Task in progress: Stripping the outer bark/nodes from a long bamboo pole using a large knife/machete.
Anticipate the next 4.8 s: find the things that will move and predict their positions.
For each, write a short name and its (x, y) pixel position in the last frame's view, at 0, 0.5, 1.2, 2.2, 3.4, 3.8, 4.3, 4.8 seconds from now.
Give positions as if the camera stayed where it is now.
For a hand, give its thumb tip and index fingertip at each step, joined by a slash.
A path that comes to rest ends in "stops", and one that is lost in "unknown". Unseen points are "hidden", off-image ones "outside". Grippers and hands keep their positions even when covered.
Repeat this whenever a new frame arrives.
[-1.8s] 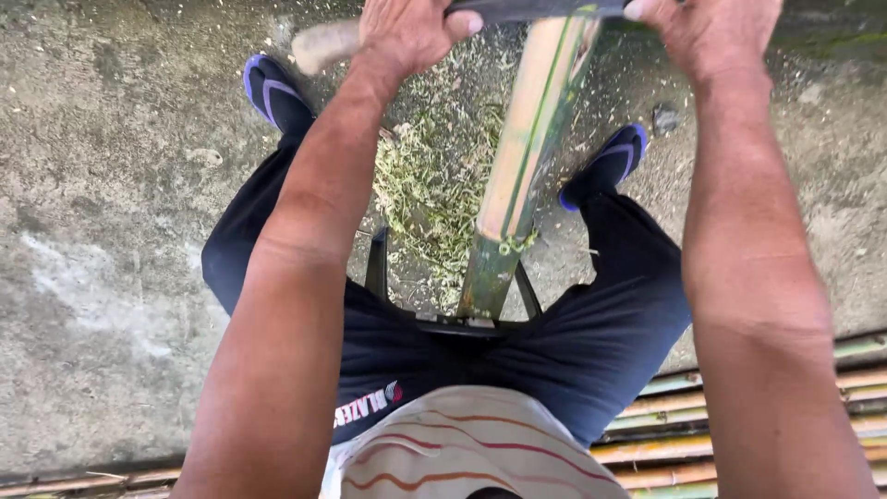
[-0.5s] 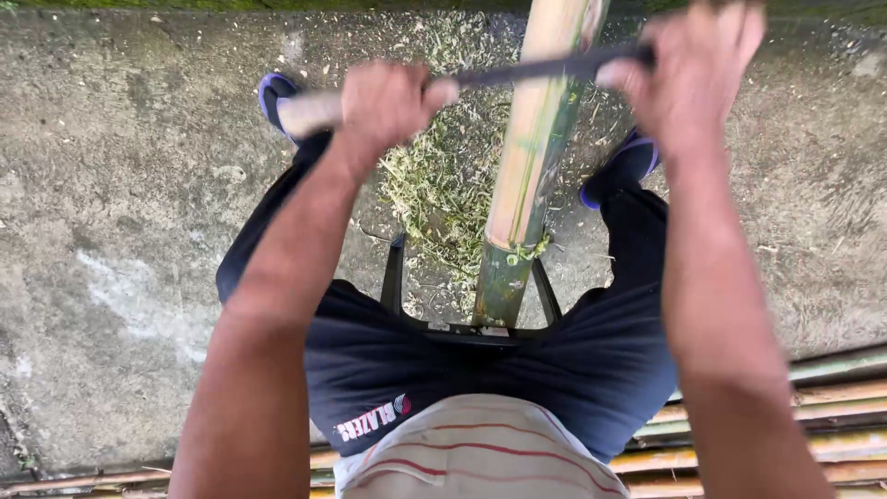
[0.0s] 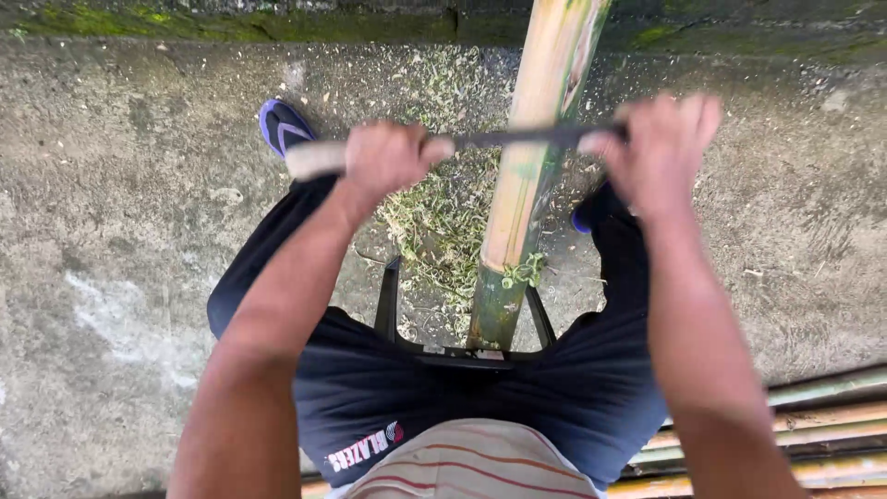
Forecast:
machete with wooden handle: (464, 141) (451, 195) outside (464, 144) (458, 176) (451, 234) (452, 231) (453, 225)
left hand: (453, 144)/(413, 155) (446, 197)/(407, 204) (477, 12)/(436, 16) (449, 151)/(420, 160) (446, 189)/(411, 190) (444, 234)/(414, 232) (446, 235)/(416, 235) (445, 239)/(424, 227)
right hand: (577, 146)/(621, 130) (564, 202)/(605, 179) unknown

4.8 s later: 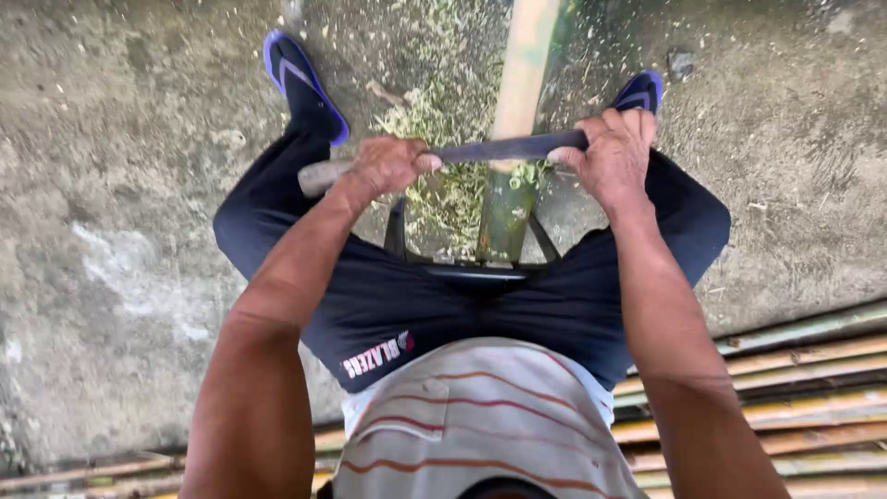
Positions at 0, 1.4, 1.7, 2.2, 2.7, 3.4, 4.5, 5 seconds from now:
machete with wooden handle: (450, 154) (466, 116) (469, 116) (477, 120) (482, 142) (491, 132) (472, 126) (473, 157)
left hand: (443, 169)/(423, 164) (460, 144)/(430, 146) (458, 153)/(434, 155) (464, 157)/(443, 158) (473, 144)/(442, 144) (474, 148)/(448, 149) (464, 128)/(441, 140) (468, 152)/(442, 152)
right hand: (553, 165)/(579, 139) outside outside/(532, 493) (543, 259)/(558, 243) (635, 195)/(648, 195) (689, 180)/(728, 151) (577, 132)/(595, 124) (575, 159)/(596, 152)

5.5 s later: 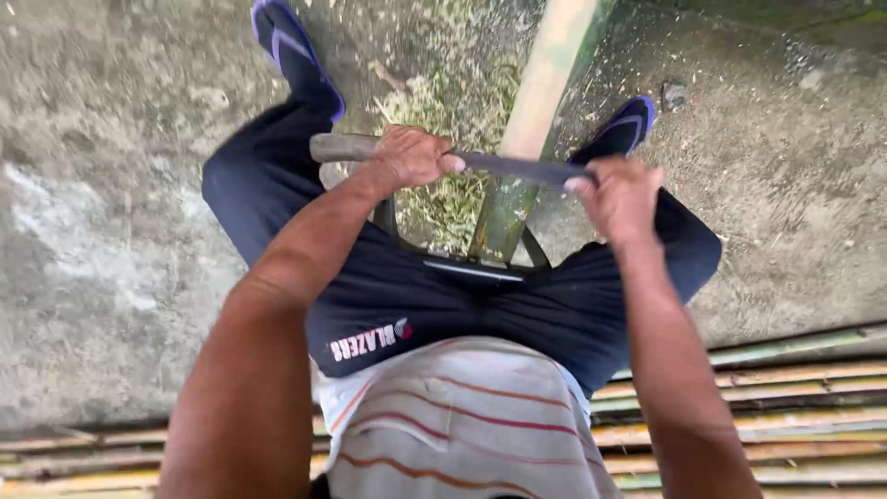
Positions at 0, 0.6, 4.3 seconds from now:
machete with wooden handle: (467, 159) (474, 119) outside
left hand: (467, 151)/(438, 148) (467, 119)/(445, 124) outside
right hand: (571, 175)/(592, 167) (579, 122)/(605, 108) outside

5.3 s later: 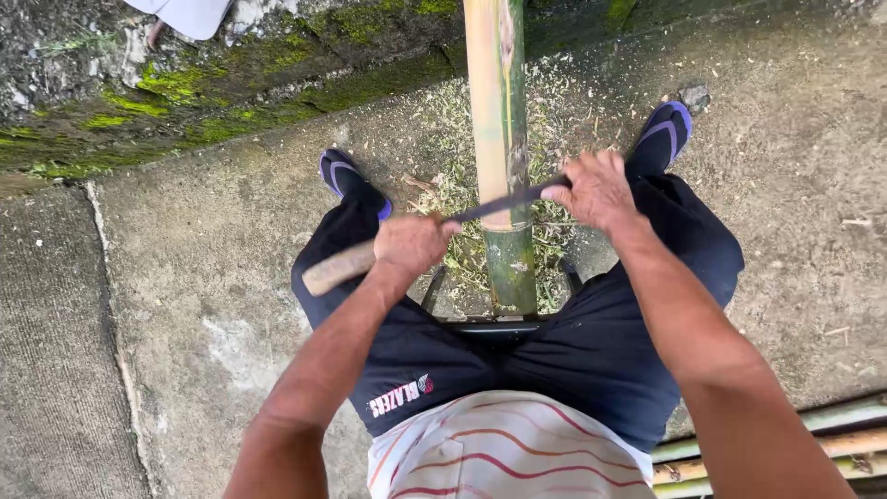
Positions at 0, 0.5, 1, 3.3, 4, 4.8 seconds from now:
machete with wooden handle: (455, 219) (444, 96) (440, 8) (444, 12) (446, 8) (434, 22)
left hand: (457, 226)/(434, 232) (444, 93)/(413, 109) (441, 11)/(415, 19) (449, 16)/(419, 39) (447, 19)/(414, 39) (442, 31)/(409, 49)
right hand: (539, 196)/(567, 186) (547, 70)/(577, 46) outside outside unknown

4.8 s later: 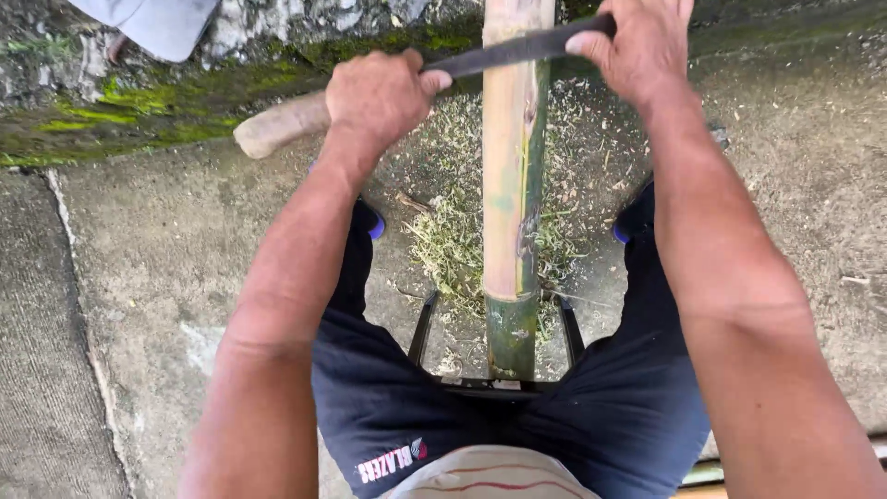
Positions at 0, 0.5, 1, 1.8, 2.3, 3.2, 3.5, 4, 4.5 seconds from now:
machete with wooden handle: (441, 69) (456, 261) (454, 141) (452, 255) (457, 269) (450, 96) (460, 209) (463, 254) (463, 276)
left hand: (450, 90)/(410, 99) (459, 263)/(428, 268) (460, 157)/(428, 165) (458, 267)/(428, 268) (456, 273)/(429, 272) (457, 108)/(423, 111) (468, 225)/(436, 227) (463, 270)/(437, 267) (469, 306)/(446, 297)
right hand: (569, 60)/(602, 41) (559, 236)/(588, 219) (562, 121)/(592, 90) (559, 225)/(585, 203) (555, 233)/(577, 210) unknown

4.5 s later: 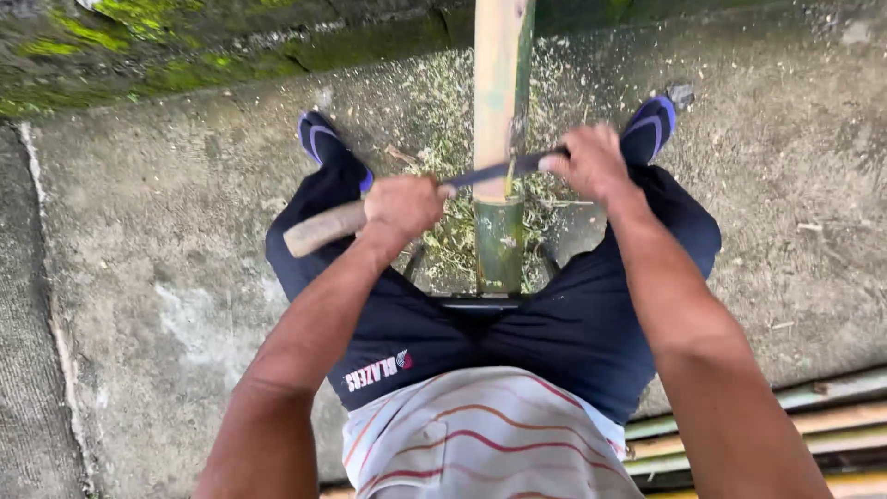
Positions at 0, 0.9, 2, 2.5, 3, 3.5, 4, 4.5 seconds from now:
machete with wooden handle: (445, 186) (444, 202) (441, 155) (440, 170) (436, 173) (448, 160) (441, 171) (443, 179)
left hand: (451, 200)/(429, 200) (448, 198)/(425, 196) (448, 168)/(422, 180) (449, 167)/(422, 176) (446, 173)/(422, 179) (447, 176)/(425, 182) (442, 188)/(421, 200) (439, 193)/(419, 201)
right hand: (537, 176)/(556, 158) (542, 182)/(566, 169) (539, 139)/(559, 118) (535, 137)/(554, 120) (535, 147)/(554, 131) (557, 127)/(582, 84) (705, 156)/(736, 145) (714, 163)/(747, 149)

